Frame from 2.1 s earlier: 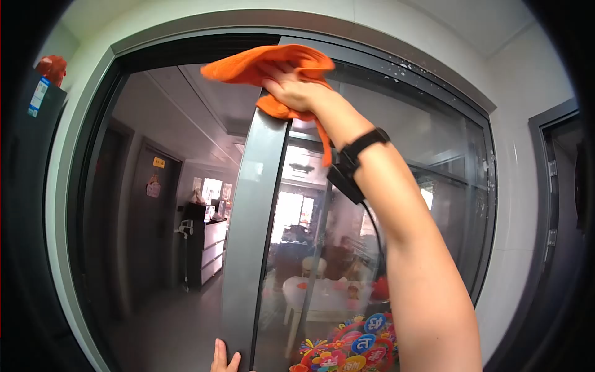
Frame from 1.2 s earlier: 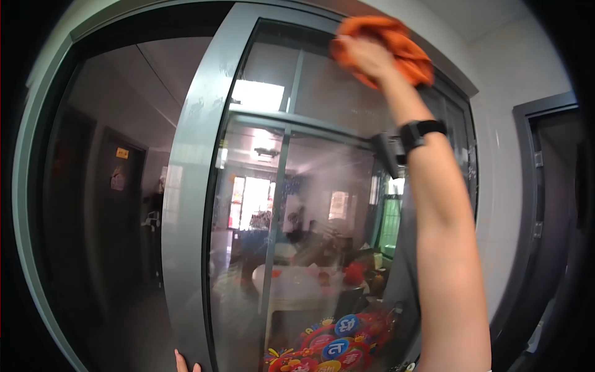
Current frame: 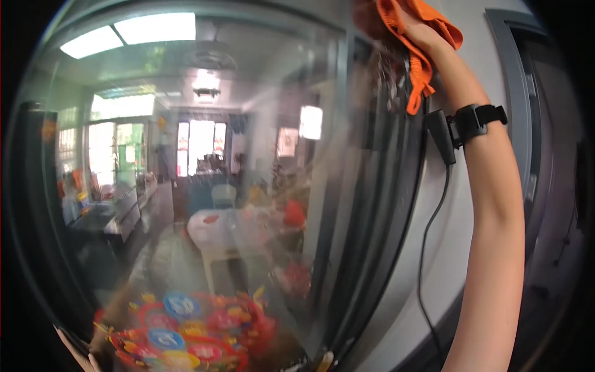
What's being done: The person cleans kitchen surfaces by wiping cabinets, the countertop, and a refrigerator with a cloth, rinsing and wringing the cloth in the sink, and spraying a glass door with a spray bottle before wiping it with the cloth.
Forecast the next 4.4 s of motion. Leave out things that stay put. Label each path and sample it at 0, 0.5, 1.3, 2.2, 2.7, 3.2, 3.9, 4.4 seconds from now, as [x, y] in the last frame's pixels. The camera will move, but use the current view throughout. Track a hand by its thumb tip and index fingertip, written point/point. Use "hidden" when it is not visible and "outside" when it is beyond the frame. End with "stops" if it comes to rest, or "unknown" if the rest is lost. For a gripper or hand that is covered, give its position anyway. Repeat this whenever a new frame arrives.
orange cleaning cloth: [416, 28] [403, 88] [169, 1] [366, 320] [214, 208] [216, 60] hidden outside
right hand: outside/[383, 6] [373, 52]/[368, 49] [97, 66]/[135, 55] [344, 313]/[346, 303] [159, 281]/[169, 260] [138, 107]/[157, 94] unknown

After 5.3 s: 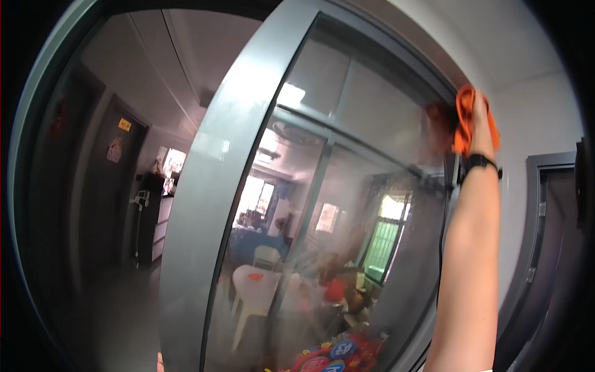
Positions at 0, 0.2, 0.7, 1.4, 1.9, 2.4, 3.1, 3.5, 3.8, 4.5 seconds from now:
orange cleaning cloth: [472, 121] [429, 56] [426, 60] outside outside [431, 349] outside outside [409, 365] outside
left hand: outside outside outside outside outside/[162, 371] outside outside outside outside [163, 354]/[144, 336]
right hand: [477, 85]/[470, 87] [396, 19]/[393, 27] [384, 39]/[385, 44] outside outside [431, 336]/[434, 334] [456, 341]/[457, 343] outside [386, 368]/[387, 371] outside

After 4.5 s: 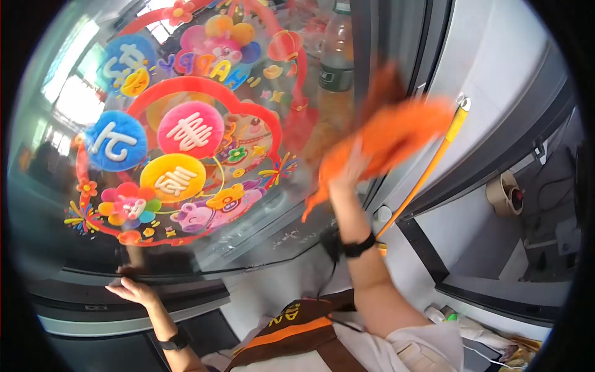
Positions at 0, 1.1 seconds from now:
orange cleaning cloth: [386, 139] [445, 75]
right hand: [336, 143]/[356, 127] [400, 49]/[406, 35]

